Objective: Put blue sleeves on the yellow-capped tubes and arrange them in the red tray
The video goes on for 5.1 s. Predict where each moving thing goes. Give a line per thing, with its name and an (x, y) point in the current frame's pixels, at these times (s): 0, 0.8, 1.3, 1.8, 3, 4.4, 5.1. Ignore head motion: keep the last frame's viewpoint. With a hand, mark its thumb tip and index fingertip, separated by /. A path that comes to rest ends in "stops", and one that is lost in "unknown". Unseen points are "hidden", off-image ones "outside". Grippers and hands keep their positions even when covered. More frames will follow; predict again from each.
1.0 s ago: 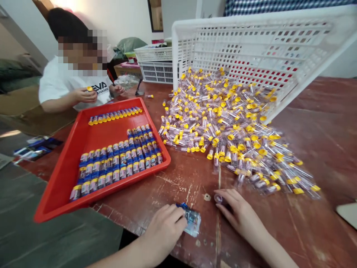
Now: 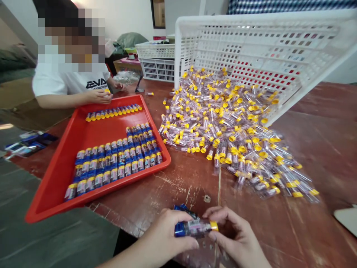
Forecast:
clear tube with yellow cap: (200, 227) (197, 237) (177, 183) hidden (122, 133) stops
clear tube with yellow cap: hidden hidden hidden hidden (229, 215) (196, 232) (122, 121)
blue printed sleeve: (187, 229) (190, 237) (169, 185) hidden hidden hidden hidden
blue printed sleeve: hidden hidden hidden hidden (183, 215) (189, 232) hidden
left hand: (195, 243)/(198, 229) (202, 253)/(205, 236) (174, 185)/(174, 183) unknown
right hand: (212, 231)/(211, 224) (203, 239)/(188, 232) unknown

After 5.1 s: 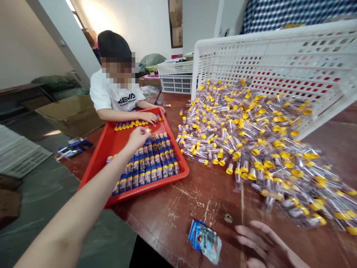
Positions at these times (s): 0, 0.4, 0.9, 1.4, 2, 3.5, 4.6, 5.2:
clear tube with yellow cap: (146, 132) (143, 137) (140, 143) stops
clear tube with yellow cap: hidden hidden (207, 165) (251, 223) (231, 253) (188, 178) (178, 166) (178, 166)
clear tube with yellow cap: hidden hidden hidden hidden hidden hidden (232, 180) (230, 205)
blue printed sleeve: hidden hidden hidden (204, 233) (208, 258) (187, 187) hidden hidden

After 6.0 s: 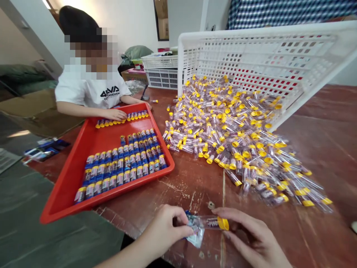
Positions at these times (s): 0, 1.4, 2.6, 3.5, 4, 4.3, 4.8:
clear tube with yellow cap: (212, 223) (222, 230) (202, 236) (156, 161) hidden hidden hidden
clear tube with yellow cap: (234, 178) (234, 178) (234, 178) (233, 179) (226, 187) (224, 209) (208, 225)
blue printed sleeve: (191, 222) (191, 224) (194, 236) hidden hidden hidden hidden
blue printed sleeve: hidden hidden hidden hidden hidden (188, 220) (187, 229)
left hand: (193, 232)/(189, 232) (191, 228)/(191, 229) (207, 249)/(214, 239) (160, 164)/(158, 157) (185, 242)/(184, 242) (185, 235)/(185, 242) (186, 234)/(181, 232)
right hand: (226, 228)/(219, 214) (228, 232)/(223, 218) (206, 237)/(196, 231) (235, 182)/(237, 180) (229, 190)/(231, 187) (233, 214)/(230, 206) (224, 234)/(217, 223)

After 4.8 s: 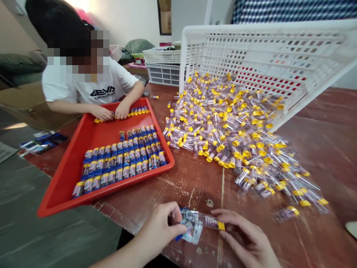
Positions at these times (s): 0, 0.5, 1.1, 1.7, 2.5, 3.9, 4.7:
clear tube with yellow cap: (208, 222) (197, 232) (200, 242) (198, 235) (201, 235) hidden hidden
blue printed sleeve: (185, 225) (188, 234) (193, 242) (192, 234) (194, 232) hidden hidden
left hand: (184, 230)/(180, 228) (195, 247)/(199, 231) (205, 257)/(212, 239) (205, 242)/(208, 237) (209, 242)/(209, 236) (187, 240)/(197, 207) (179, 231)/(189, 224)
right hand: (222, 231)/(216, 220) (214, 232)/(207, 220) (206, 244)/(196, 229) (202, 234)/(186, 233) (205, 236)/(192, 234) (221, 229)/(216, 225) (201, 231)/(189, 223)

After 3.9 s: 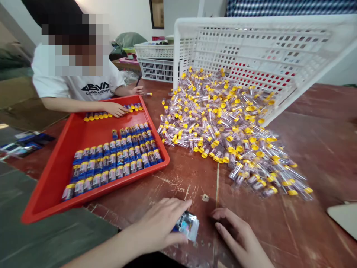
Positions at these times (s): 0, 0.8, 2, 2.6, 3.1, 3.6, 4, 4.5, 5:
clear tube with yellow cap: hidden hidden (236, 213) (210, 217) (218, 211) (210, 219) (213, 216) (194, 221) (199, 232)
blue printed sleeve: hidden hidden hidden (185, 218) (184, 214) (185, 220) (186, 219) (187, 221) (192, 232)
left hand: (183, 236)/(193, 202) (176, 227)/(185, 220) (178, 224)/(180, 230) (182, 220)/(176, 221) (179, 222)/(182, 226) (186, 215)/(188, 222) (186, 216)/(187, 219) (194, 231)/(199, 217) (201, 243)/(210, 226)
right hand: (216, 223)/(211, 219) (197, 225)/(185, 219) (239, 214)/(234, 204) (221, 221)/(216, 210) (228, 219)/(225, 206) (223, 222)/(219, 211) (225, 223)/(221, 210) (212, 224)/(206, 212) (204, 231)/(193, 230)

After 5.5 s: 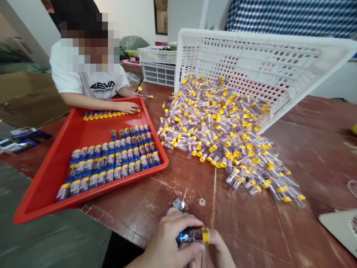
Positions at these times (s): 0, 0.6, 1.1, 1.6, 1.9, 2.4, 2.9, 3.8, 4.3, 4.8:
clear tube with yellow cap: (195, 236) (203, 249) (128, 149) hidden hidden hidden hidden hidden hidden hidden
clear tube with yellow cap: hidden hidden hidden (233, 184) (229, 184) (227, 188) (219, 211) (194, 235) (195, 247) (195, 246)
blue printed sleeve: (189, 236) (199, 247) hidden hidden hidden hidden hidden hidden hidden hidden
blue printed sleeve: hidden hidden hidden hidden hidden hidden (181, 224) (183, 235) (188, 247) (189, 245)
stack of flat blue sleeves: (179, 207) (179, 207) (179, 207) (179, 207) (183, 223) (185, 225) (182, 218) stops
left hand: (199, 247)/(207, 228) (211, 265)/(209, 236) (140, 156)/(137, 152) (169, 209)/(169, 203) (177, 220)/(176, 202) (180, 224)/(185, 218) (177, 236)/(179, 235) (192, 248)/(199, 229) (197, 261)/(209, 241) (198, 261)/(206, 245)
right hand: (200, 234)/(185, 225) (207, 258)/(197, 224) (238, 223)/(218, 200) (233, 171)/(239, 173) (225, 180)/(232, 180) (225, 188)/(226, 181) (225, 214)/(223, 202) (210, 242)/(202, 225) (199, 250)/(189, 239) (198, 248)/(184, 235)

